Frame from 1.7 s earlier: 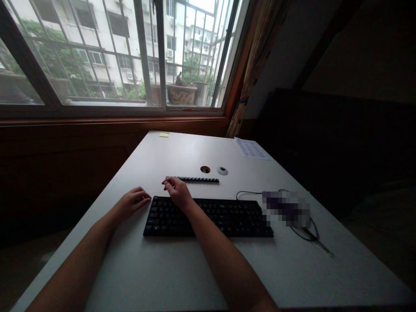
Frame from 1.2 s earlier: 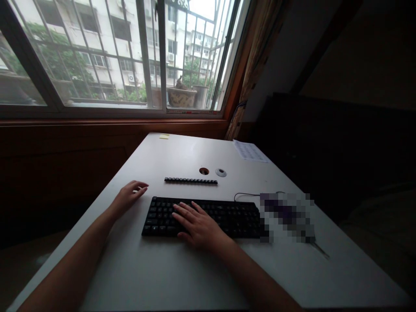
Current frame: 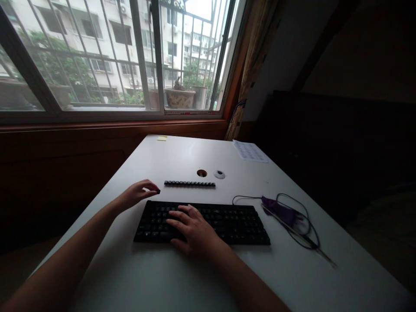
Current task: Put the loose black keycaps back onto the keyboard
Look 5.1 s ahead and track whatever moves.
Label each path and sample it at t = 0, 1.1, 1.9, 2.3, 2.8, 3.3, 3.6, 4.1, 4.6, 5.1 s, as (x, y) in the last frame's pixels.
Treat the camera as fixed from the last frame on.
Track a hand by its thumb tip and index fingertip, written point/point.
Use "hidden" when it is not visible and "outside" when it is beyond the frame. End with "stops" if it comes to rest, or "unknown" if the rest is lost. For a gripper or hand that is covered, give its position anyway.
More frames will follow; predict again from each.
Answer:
black keycap: (158, 192) (157, 204) (153, 204) stops
left hand: (157, 192)/(158, 192) (159, 204)/(160, 203) (147, 203)/(150, 202) (149, 202)/(151, 202) (148, 202)/(151, 202) (148, 203)/(151, 202) (148, 202)/(150, 202) (149, 199)/(149, 200) (158, 186)/(158, 185) (167, 185)/(167, 182)
right hand: (172, 243)/(167, 221) (172, 243)/(166, 221) (152, 232)/(154, 207) (150, 233)/(155, 207) (151, 233)/(153, 206) (152, 229)/(153, 207) (157, 225)/(154, 207) (155, 225)/(154, 207) (161, 219)/(158, 209) (174, 204)/(170, 204)

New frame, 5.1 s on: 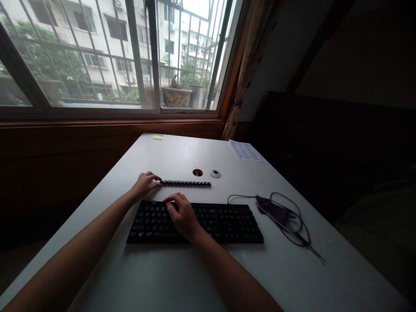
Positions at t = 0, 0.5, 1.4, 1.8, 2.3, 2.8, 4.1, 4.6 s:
black keycap: (161, 182) (154, 192) (155, 202) stops
left hand: (162, 184)/(162, 181) (155, 194)/(155, 192) (159, 204)/(159, 202) (156, 204)/(159, 203) (156, 203)/(159, 199) (146, 201)/(152, 198) (144, 202)/(147, 200) (144, 199)/(146, 196)
right hand: (169, 204)/(164, 203) (173, 202)/(168, 201) (173, 202)/(167, 201) (173, 202)/(167, 201) (169, 207)/(163, 202) (165, 210)/(157, 201) (164, 213)/(154, 206) (165, 213)/(155, 205)

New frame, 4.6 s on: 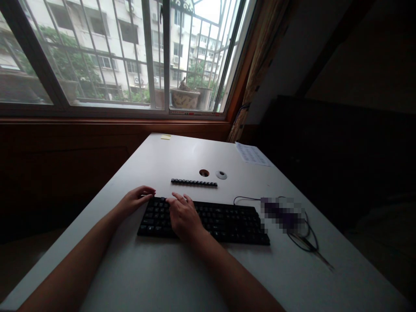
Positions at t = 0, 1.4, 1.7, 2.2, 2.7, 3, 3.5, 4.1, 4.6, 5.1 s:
black keycap: (173, 181) (173, 181) (173, 181) (173, 181) (173, 180) (172, 182) (172, 199) (173, 201) (168, 200) (166, 200)
left hand: (153, 195)/(155, 193) (153, 194)/(155, 191) (154, 190)/(156, 189) (172, 183)/(171, 180) (174, 181)/(174, 180) (173, 183)/(172, 182) (172, 199)/(171, 199) (173, 201)/(174, 201) (166, 198)/(169, 196) (161, 198)/(164, 199)
right hand: (173, 209)/(164, 201) (174, 209)/(164, 200) (177, 207)/(168, 198) (189, 196)/(187, 194) (189, 195)/(187, 193) (189, 196)/(187, 193) (190, 196)/(187, 192) (189, 197)/(186, 193) (186, 200)/(179, 197) (180, 203)/(172, 200)

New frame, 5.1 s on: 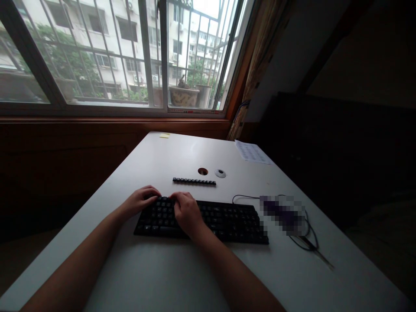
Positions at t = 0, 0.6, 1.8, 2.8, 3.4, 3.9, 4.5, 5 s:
black keycap: (175, 179) (175, 179) (175, 179) (175, 179) (174, 180) (164, 186) stops
left hand: (158, 197)/(161, 198) (157, 197)/(161, 198) (157, 193)/(159, 196) (173, 181)/(173, 178) (174, 181)/(174, 180) (165, 189)/(164, 186) (162, 191)/(163, 189) (162, 190)/(162, 188)
right hand: (177, 202)/(170, 199) (170, 207)/(166, 200) (178, 206)/(168, 199) (183, 204)/(177, 205) (184, 203)/(179, 205) (186, 201)/(180, 199) stops

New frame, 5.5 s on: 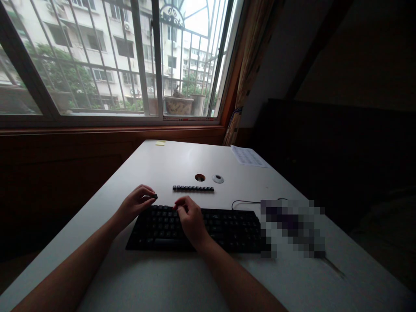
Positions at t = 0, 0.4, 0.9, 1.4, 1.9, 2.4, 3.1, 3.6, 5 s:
black keycap: (155, 196) (155, 197) (156, 198) (160, 202) (168, 208) stops
left hand: (156, 200)/(154, 198) (156, 200)/(154, 198) (156, 201)/(154, 198) (159, 205)/(160, 203) (168, 209)/(170, 208) (169, 209)/(172, 207) (164, 205)/(169, 202) (159, 203)/(163, 204) (160, 204)/(163, 205)
right hand: (181, 207)/(175, 205) (180, 207)/(175, 205) (181, 207)/(176, 205) (184, 205)/(179, 203) (187, 203)/(183, 200) (186, 203)/(182, 201) (183, 207)/(177, 203) (181, 214)/(167, 203) (178, 215)/(166, 209)

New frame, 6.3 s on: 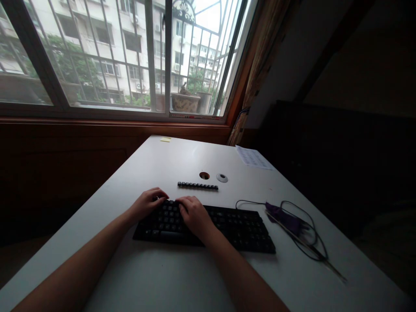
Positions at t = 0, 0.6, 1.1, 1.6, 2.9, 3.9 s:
left hand: (166, 198)/(168, 200) (166, 198)/(169, 200) (165, 199)/(168, 201) (166, 198)/(169, 200) (165, 192)/(167, 199) (160, 184)/(161, 186)

